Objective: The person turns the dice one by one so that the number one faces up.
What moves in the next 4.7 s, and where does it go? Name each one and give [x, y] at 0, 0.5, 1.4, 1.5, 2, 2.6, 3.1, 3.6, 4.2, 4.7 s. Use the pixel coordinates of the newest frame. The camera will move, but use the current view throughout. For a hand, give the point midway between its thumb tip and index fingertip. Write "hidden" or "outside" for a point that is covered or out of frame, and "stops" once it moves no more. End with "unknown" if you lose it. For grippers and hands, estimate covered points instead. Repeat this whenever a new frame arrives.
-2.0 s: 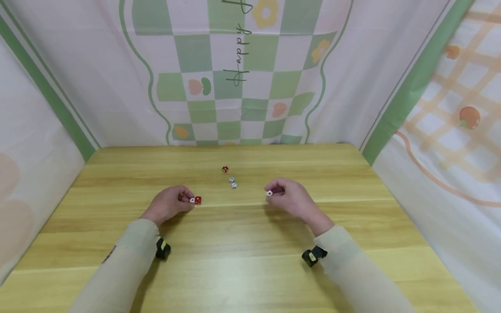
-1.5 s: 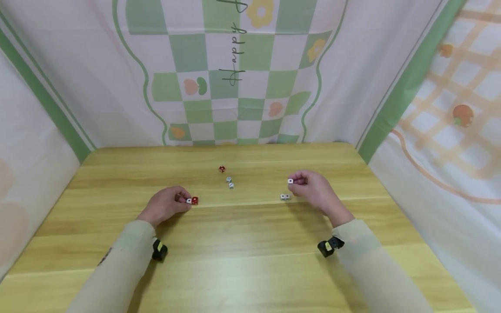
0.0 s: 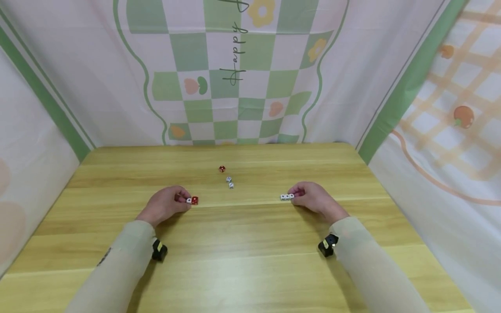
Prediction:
left hand: [201, 203] [201, 203] [199, 203] [198, 201] [211, 187] [239, 188] [245, 188] [246, 193] [246, 197] [245, 198]

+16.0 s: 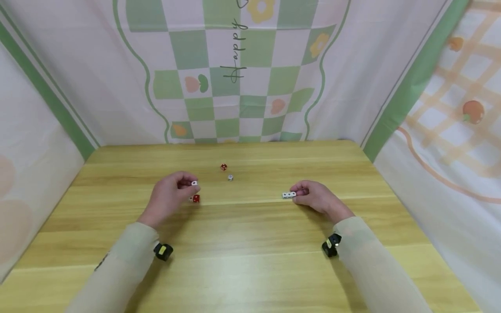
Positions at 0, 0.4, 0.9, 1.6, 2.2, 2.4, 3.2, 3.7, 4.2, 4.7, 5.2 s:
white die: [194, 183] [183, 187] [182, 194] [185, 198] stops
left hand: [209, 185] [196, 188] [194, 196] [198, 201] stops
right hand: [302, 196] [302, 195] [302, 195] [302, 196] [302, 195] [302, 195] [302, 196] [299, 182] [268, 179] [246, 176] [242, 177]

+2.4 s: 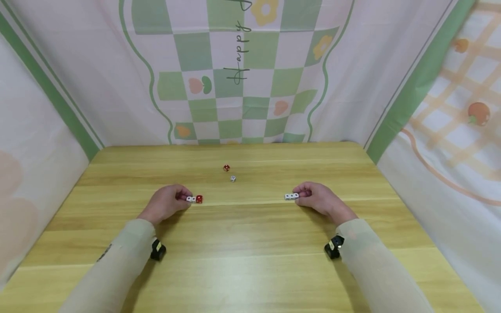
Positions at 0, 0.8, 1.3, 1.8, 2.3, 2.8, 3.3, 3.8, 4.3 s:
right hand: [304, 197] [305, 197] [301, 184] [271, 180] [249, 177] [244, 179] [241, 179] [243, 184] [246, 185]

